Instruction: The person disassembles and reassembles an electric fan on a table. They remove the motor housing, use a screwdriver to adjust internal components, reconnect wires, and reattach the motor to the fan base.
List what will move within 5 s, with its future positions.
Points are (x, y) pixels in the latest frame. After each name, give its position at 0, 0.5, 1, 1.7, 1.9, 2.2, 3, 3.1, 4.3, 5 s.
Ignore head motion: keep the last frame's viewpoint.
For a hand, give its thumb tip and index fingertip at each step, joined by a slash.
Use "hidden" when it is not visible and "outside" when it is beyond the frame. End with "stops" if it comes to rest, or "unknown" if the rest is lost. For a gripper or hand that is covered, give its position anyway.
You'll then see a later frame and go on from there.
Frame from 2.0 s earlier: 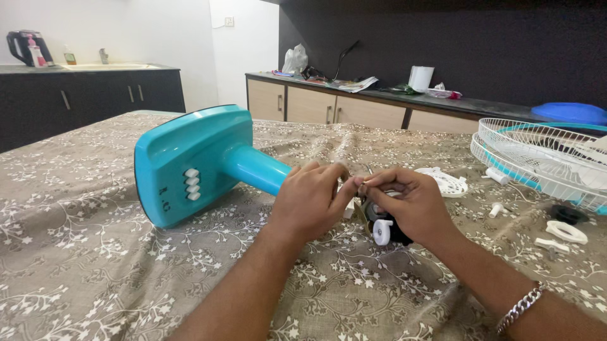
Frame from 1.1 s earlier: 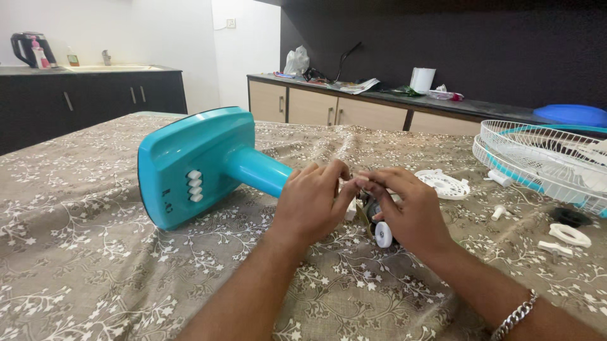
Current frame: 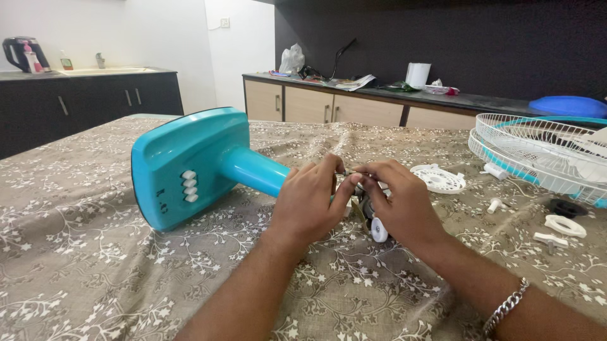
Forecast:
metal fan motor with gearbox: (372, 212) (372, 212) (372, 212) (372, 212) (372, 212) (372, 212) (372, 212) (372, 212) (385, 204) (390, 207)
long metal bolt: (355, 173) (366, 164) (348, 191) (323, 228) (323, 223) (327, 219) hidden hidden hidden hidden
left hand: (355, 177)/(339, 173) (330, 157)/(327, 167) (382, 193)/(383, 180) (298, 181)/(303, 197) (309, 181)/(312, 192) (309, 179)/(311, 186) (315, 180)/(313, 184) (317, 181)/(314, 184) (318, 177)/(316, 181) (322, 184)/(320, 184)
right hand: (364, 181)/(360, 169) (370, 171)/(367, 160) (389, 181)/(371, 180) (325, 235)/(313, 239) (325, 236)/(315, 242) (330, 230)/(321, 236) (320, 222)/(314, 217) (319, 219)/(313, 216) (390, 163)/(383, 178) (374, 164)/(379, 177)

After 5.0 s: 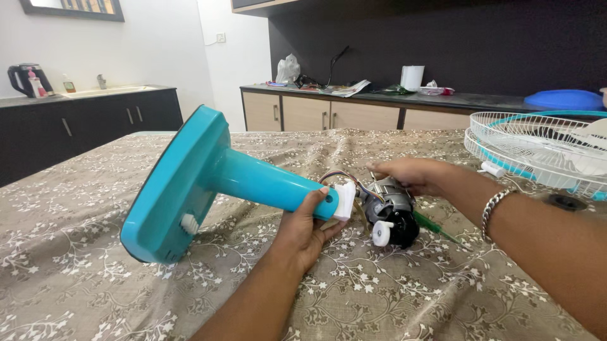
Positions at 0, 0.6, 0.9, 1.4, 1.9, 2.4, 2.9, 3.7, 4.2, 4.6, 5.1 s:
turquoise fan base with stand: (203, 176) (202, 183) (210, 176) (205, 169) (213, 163) (206, 177) (208, 181) (209, 182) (211, 177) stops
metal fan motor with gearbox: (391, 210) (383, 199) (386, 186) (386, 195) (370, 219) (371, 219) (378, 219) (382, 211) (386, 213) (386, 215) (384, 218)
long metal bolt: hidden hidden (423, 149) (430, 182) hidden hidden hidden hidden hidden hidden hidden
left hand: (323, 190)/(321, 190) (322, 183)/(317, 176) (324, 169)/(318, 164) (319, 170)/(317, 179) (299, 175)/(306, 183) (293, 188)/(297, 191) (302, 194)/(304, 196) (307, 188)/(310, 191) (307, 190)/(315, 193) (305, 190)/(313, 191) (306, 190)/(310, 192)
right hand: (374, 167)/(379, 179) (393, 144)/(387, 157) (409, 138)/(399, 151) (409, 171)/(402, 174) (369, 262)/(358, 263) (381, 255)/(366, 264) (393, 252)/(381, 264) (402, 259)/(386, 272) (391, 174)/(403, 183) (383, 180)/(378, 206) (390, 182)/(380, 208)

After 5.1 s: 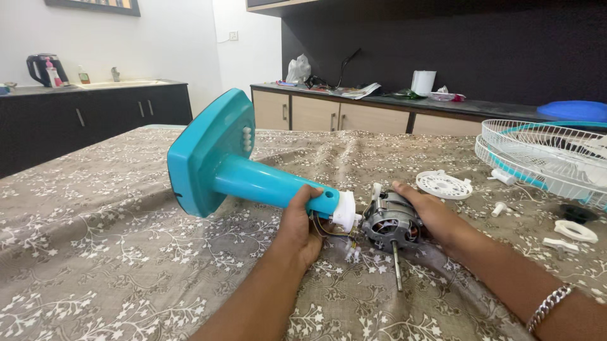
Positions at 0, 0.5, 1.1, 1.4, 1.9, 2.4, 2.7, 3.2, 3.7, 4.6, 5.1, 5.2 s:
turquoise fan base with stand: (226, 169) (224, 169) (215, 176) (217, 176) (218, 169) (208, 169) (198, 177) (202, 178) (209, 167) (220, 166) (217, 157) (220, 158)
metal fan motor with gearbox: (391, 220) (389, 223) (379, 216) (383, 216) (382, 212) (379, 206) (387, 207) (400, 210) (402, 208) (401, 214) (395, 220) (393, 221)
left hand: (316, 189)/(319, 191) (314, 190)/(318, 191) (304, 187)/(311, 189) (301, 185)/(314, 184) (290, 174)/(307, 183) (268, 171)/(295, 177) (263, 169)/(298, 173) (286, 178)/(313, 171) (304, 185)/(315, 185) (315, 189)/(324, 187) (322, 198)/(323, 190) (326, 198)/(328, 193)
right hand: (398, 184)/(387, 210) (405, 273)/(387, 212) (384, 251)/(385, 234) (388, 235)/(386, 219) (387, 212)/(388, 204) (384, 192)/(386, 188) (396, 183)/(397, 183) (407, 157)/(400, 172) (397, 162)/(393, 174) (380, 181)/(378, 198) stops

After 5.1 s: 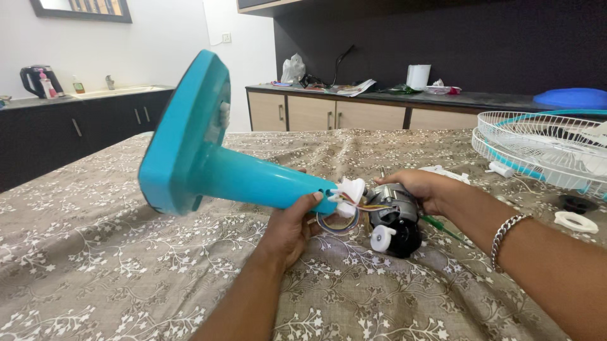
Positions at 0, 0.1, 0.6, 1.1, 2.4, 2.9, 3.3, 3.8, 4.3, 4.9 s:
turquoise fan base with stand: (211, 159) (214, 160) (210, 174) (208, 187) (219, 180) (212, 182) (216, 180) (223, 175) (224, 175) (227, 174)
metal fan motor with gearbox: (394, 216) (392, 217) (395, 210) (393, 205) (372, 231) (375, 227) (374, 225) (373, 221) (397, 212) (397, 212)
left hand: (318, 196)/(319, 188) (322, 197)/(324, 191) (320, 185)/(325, 185) (313, 189)/(322, 193) (301, 187)/(315, 188) (297, 190)/(317, 189) (306, 192)/(320, 192) (310, 194)/(321, 195) stops
right hand: (377, 180)/(376, 197) (374, 179)/(377, 195) (387, 161)/(386, 173) (382, 150)/(385, 170) (353, 207)/(354, 199) (358, 215)/(357, 200) (354, 211)/(358, 199) (368, 194)/(365, 183) (379, 168)/(358, 163) (336, 184)/(338, 181)

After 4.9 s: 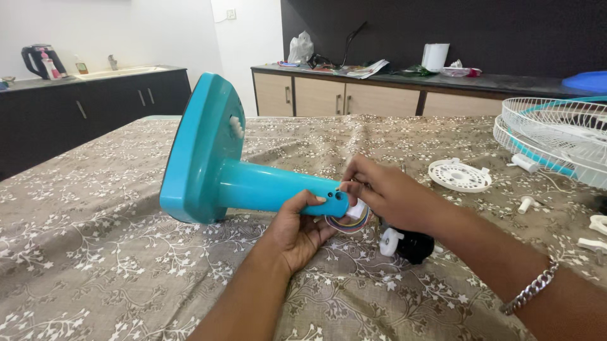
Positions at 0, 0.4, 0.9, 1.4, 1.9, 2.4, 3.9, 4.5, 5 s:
turquoise fan base with stand: (224, 174) (220, 177) (217, 179) (219, 183) (218, 182) (218, 181) (218, 158) (114, 122) (87, 155)
long metal bolt: (340, 189) (346, 184) (416, 207) (487, 230) stops
white plastic wing knob: (592, 244) (592, 244) (592, 244) (592, 244) (592, 244) (592, 244) (534, 201) outside outside
left hand: (319, 199)/(332, 195) (317, 198)/(327, 195) (313, 201)/(321, 200) (320, 201)/(328, 202) (319, 199)/(326, 200) (318, 197)/(327, 199) (328, 190)/(339, 187) (300, 167)/(327, 156) (250, 197)/(276, 112)
right hand: (345, 187)/(347, 184) (349, 176)/(349, 175) (430, 183)/(430, 182) (494, 208)/(497, 207) outside/(601, 186) (598, 214)/outside (502, 185)/(488, 181) (553, 186)/(541, 179) outside/(596, 195)

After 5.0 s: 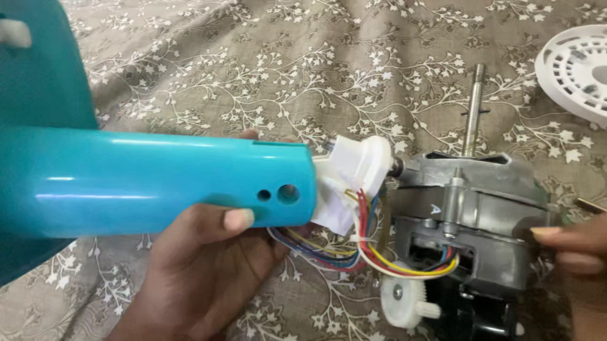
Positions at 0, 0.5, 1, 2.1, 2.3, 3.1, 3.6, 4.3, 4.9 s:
turquoise fan base with stand: (95, 178) (81, 192) (123, 176) (196, 196) (202, 201) (206, 203) (201, 193) stops
white plastic wing knob: (535, 227) (540, 231) (427, 193) (329, 181) (342, 203) hidden hidden hidden (328, 184)
left hand: (236, 213)/(259, 140) (221, 216)/(239, 165) (259, 196)/(272, 186) (290, 212)/(294, 209) (293, 220)/(298, 217) (300, 219)/(305, 217) (298, 214)/(304, 209) (298, 212)/(304, 209) (296, 218)/(302, 213)
right hand: (534, 217)/(525, 208) (492, 206)/(489, 199) (408, 191)/(404, 188) (327, 190)/(320, 181) (325, 211)/(327, 211) (350, 242)/(353, 228) (343, 192)/(349, 183) (340, 218)/(338, 209) (322, 193)/(316, 190)

